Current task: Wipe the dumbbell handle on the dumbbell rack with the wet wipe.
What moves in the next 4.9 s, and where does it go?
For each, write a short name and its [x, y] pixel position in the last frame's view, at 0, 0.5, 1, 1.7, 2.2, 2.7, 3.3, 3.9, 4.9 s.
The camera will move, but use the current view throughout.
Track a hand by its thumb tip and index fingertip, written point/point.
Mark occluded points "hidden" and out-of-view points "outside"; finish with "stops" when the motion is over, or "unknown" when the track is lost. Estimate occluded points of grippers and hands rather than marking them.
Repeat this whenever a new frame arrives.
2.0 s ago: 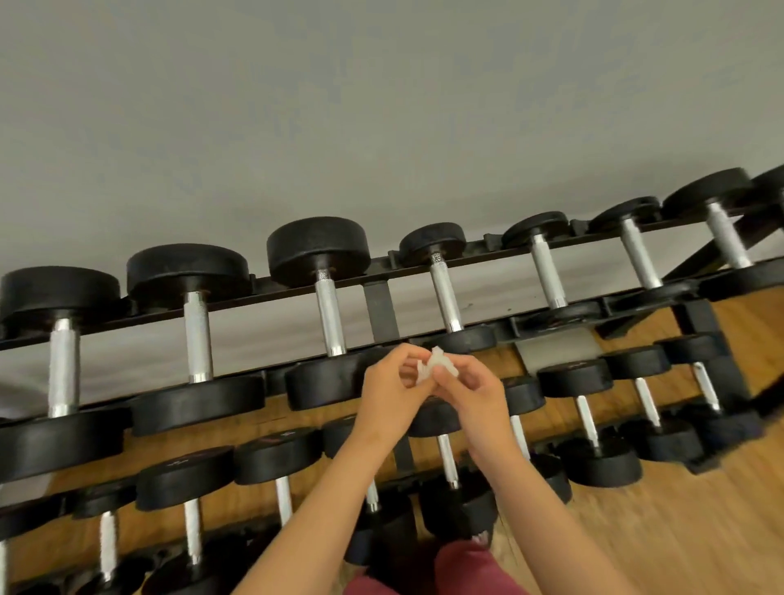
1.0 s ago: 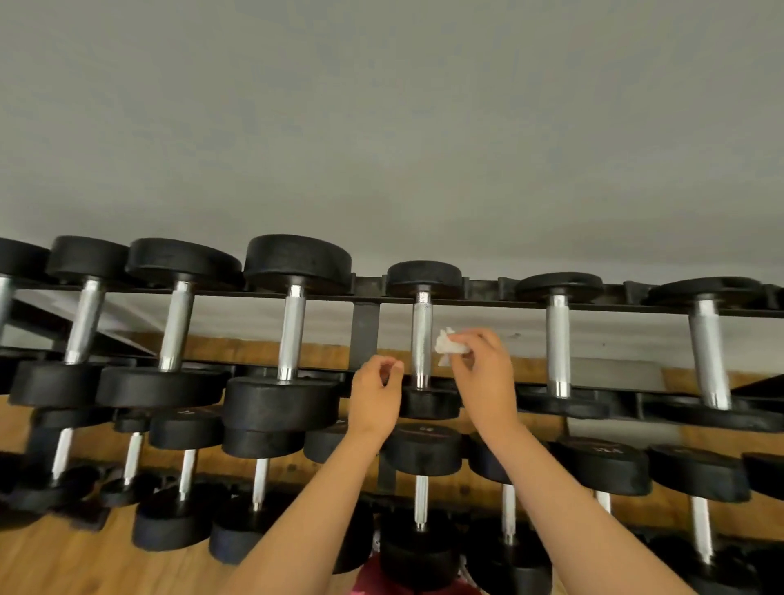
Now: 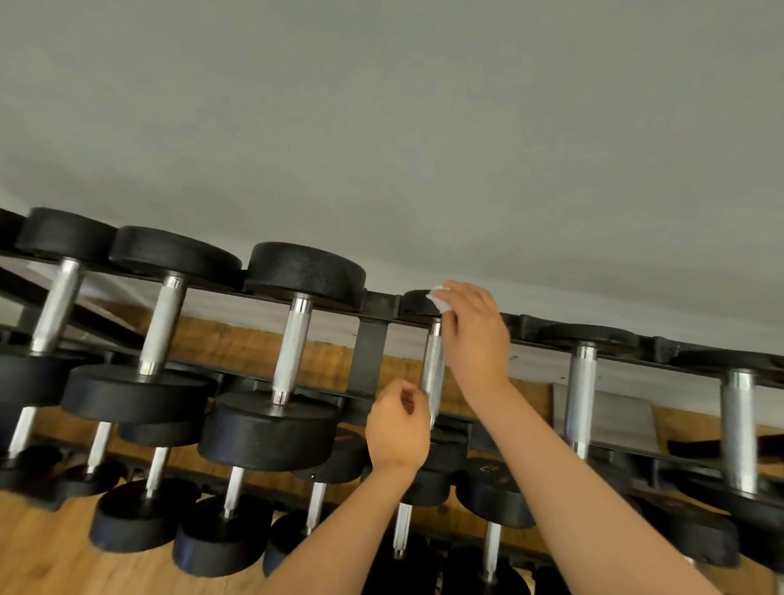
white wet wipe: [439, 301] [485, 353] [441, 339] [442, 332] [453, 336] [454, 340] [461, 343] [451, 362] [446, 361]
right hand: [448, 314]/[435, 296] [490, 351]/[484, 344] [449, 337]/[444, 334] [438, 330]/[444, 329] [450, 337]/[446, 331] [450, 339]/[447, 336] [458, 342]/[458, 343] [451, 355]/[444, 369] [451, 367]/[451, 346]

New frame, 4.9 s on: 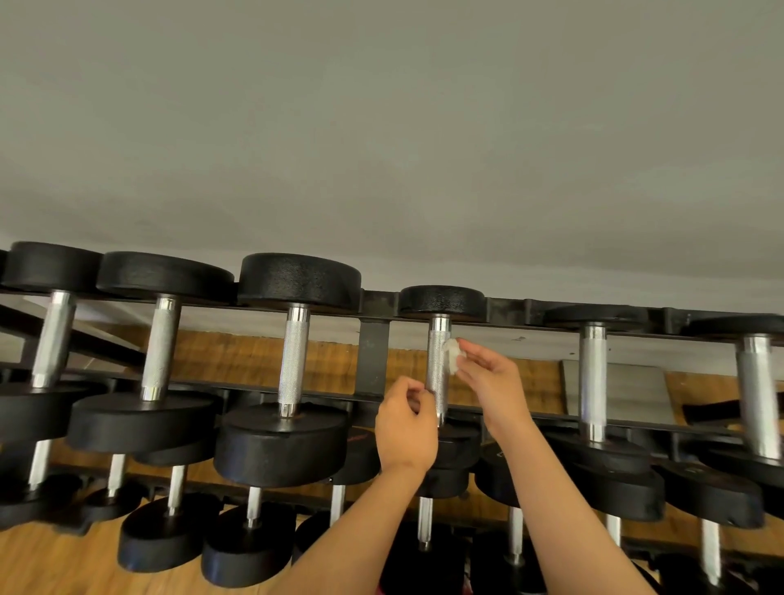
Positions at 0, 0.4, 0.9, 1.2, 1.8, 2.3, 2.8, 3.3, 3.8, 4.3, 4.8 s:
white wet wipe: [452, 356] [452, 356] [449, 356] [453, 352] [446, 361] [445, 356] [448, 353] [451, 366] [454, 374] [450, 389] [449, 410]
right hand: [458, 361]/[456, 339] [452, 360]/[454, 341] [436, 360]/[438, 353] [438, 357]/[438, 353] [449, 351]/[443, 341] [453, 341]/[446, 340] [446, 338]/[450, 332] [446, 356]/[447, 350] [451, 362]/[452, 363] [445, 381]/[448, 380] [442, 406]/[447, 404]

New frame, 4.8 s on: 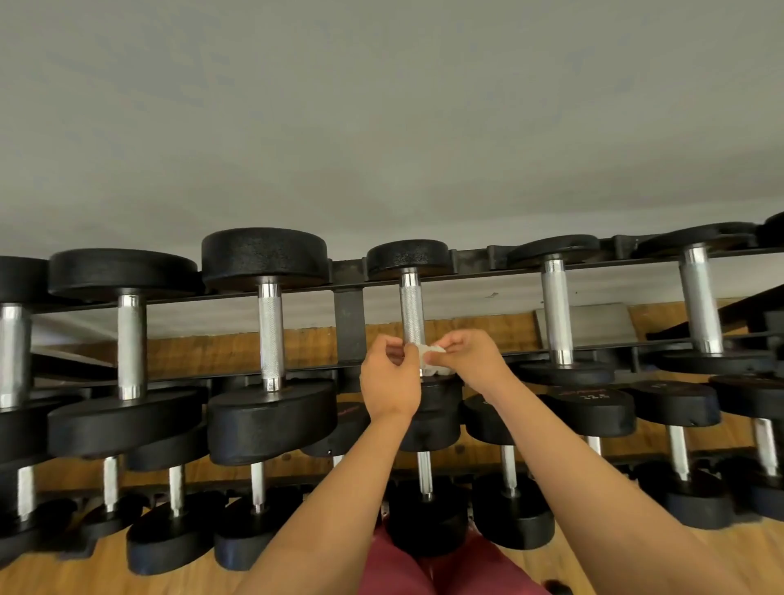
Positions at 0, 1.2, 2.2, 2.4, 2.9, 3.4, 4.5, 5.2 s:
white wet wipe: [430, 359] [425, 296] [430, 364] [423, 355] [392, 352] [391, 359] [407, 370] [395, 351]
left hand: [409, 343]/[409, 344] [402, 351]/[409, 352] [399, 343]/[407, 336] [419, 356]/[422, 346] [379, 361]/[376, 357] [391, 357]/[397, 344] [416, 356]/[410, 337] [408, 356]/[405, 354]
right hand: [422, 356]/[427, 354] [418, 283]/[422, 284] [436, 344]/[424, 349] [430, 337]/[413, 334] [423, 347]/[418, 349] [398, 345]/[392, 340] [407, 338]/[407, 331] [457, 350]/[445, 349]

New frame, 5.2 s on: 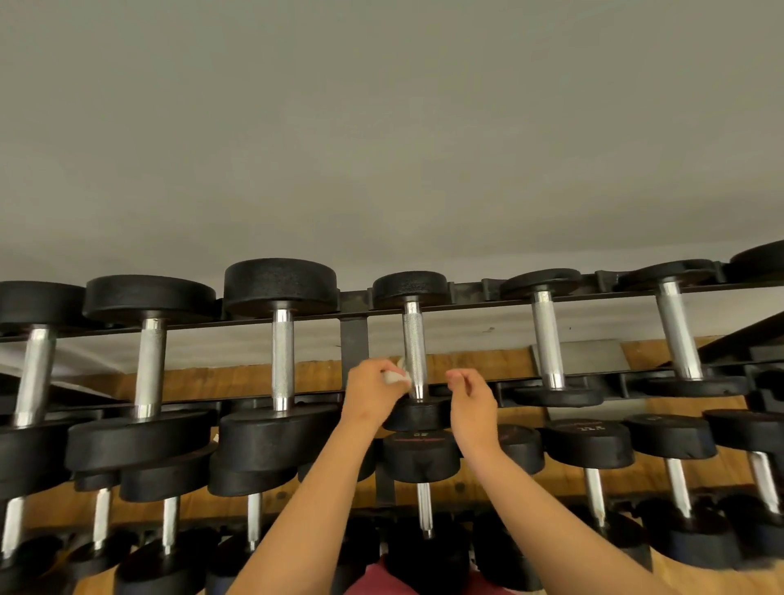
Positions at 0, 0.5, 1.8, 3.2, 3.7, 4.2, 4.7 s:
white wet wipe: [398, 373] [400, 390] [419, 389] [421, 376] stops
left hand: [410, 378]/[407, 376] [404, 394]/[409, 376] [424, 391]/[418, 389] [431, 367]/[421, 360] [433, 362]/[420, 355] [421, 355]/[404, 344] [417, 360]/[405, 351]
right hand: [455, 373]/[445, 372] [448, 358]/[430, 375] stops

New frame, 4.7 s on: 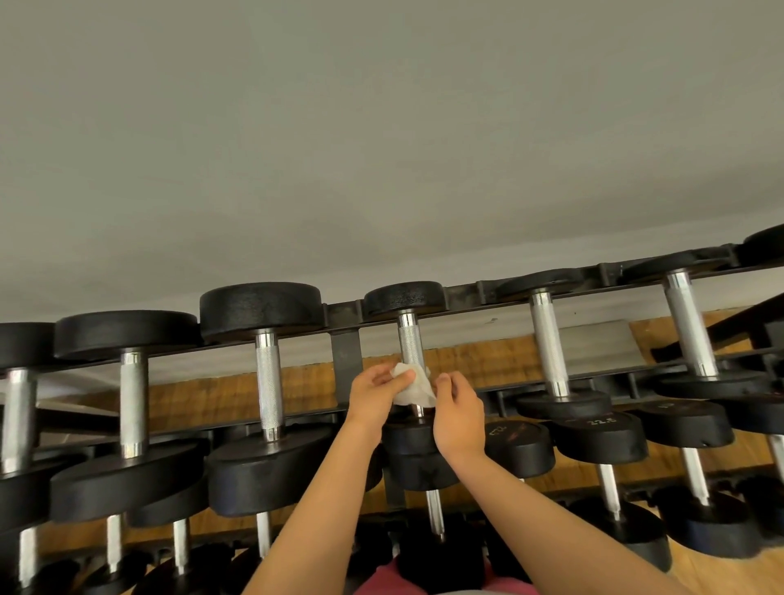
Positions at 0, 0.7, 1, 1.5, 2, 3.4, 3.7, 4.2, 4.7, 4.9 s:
white wet wipe: [414, 385] [418, 380] [418, 372] [419, 373] [420, 352] [410, 343] [413, 367] [419, 402] [458, 427] [502, 436]
left hand: [411, 375]/[399, 365] [419, 366]/[411, 364] [417, 356]/[411, 358] [412, 356]/[411, 362] [408, 334]/[412, 341] [401, 327]/[402, 330] [416, 352]/[409, 352] [435, 401]/[420, 401] [460, 412]/[463, 418] [512, 432]/[511, 423]
right hand: [445, 375]/[432, 392] [445, 376]/[435, 395] [446, 375]/[435, 394] [445, 375]/[434, 394] [446, 376]/[435, 395] [445, 375]/[433, 390] [448, 374]/[434, 391] [454, 373]/[436, 380] [447, 437]/[454, 399] [504, 439]/[503, 422]

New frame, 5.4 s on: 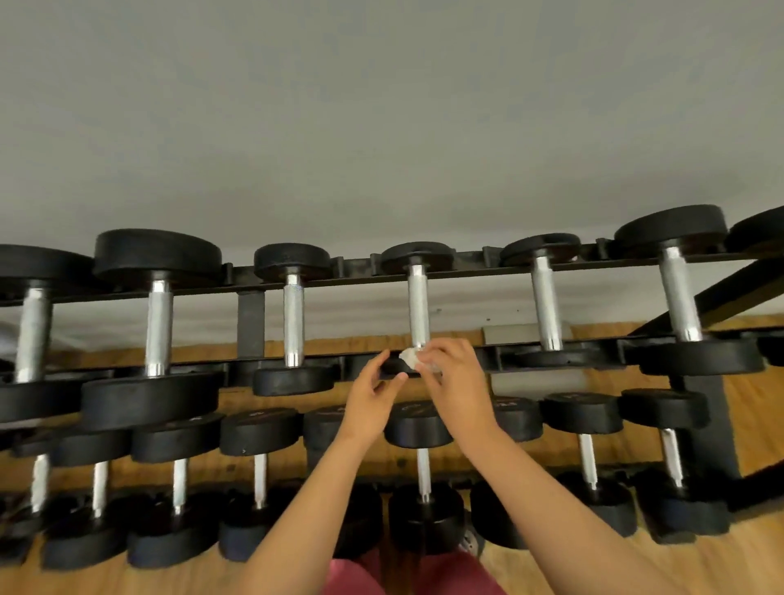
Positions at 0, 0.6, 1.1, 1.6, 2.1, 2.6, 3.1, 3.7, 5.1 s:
white wet wipe: [412, 358] [390, 367] [440, 365] [440, 241] [425, 244] [459, 272] [429, 274] [425, 275] [432, 279]
left hand: [404, 376]/[390, 349] [394, 379]/[389, 356] [382, 356]/[392, 345] [418, 315]/[411, 314] [411, 319]/[411, 315] stops
right hand: [419, 370]/[416, 358] [403, 370]/[394, 361] [451, 374]/[441, 364] [446, 244]/[444, 235] [431, 255]/[428, 243] [458, 272]/[456, 275] [437, 267]/[427, 276] [420, 274]/[421, 272] [428, 276]/[426, 276]

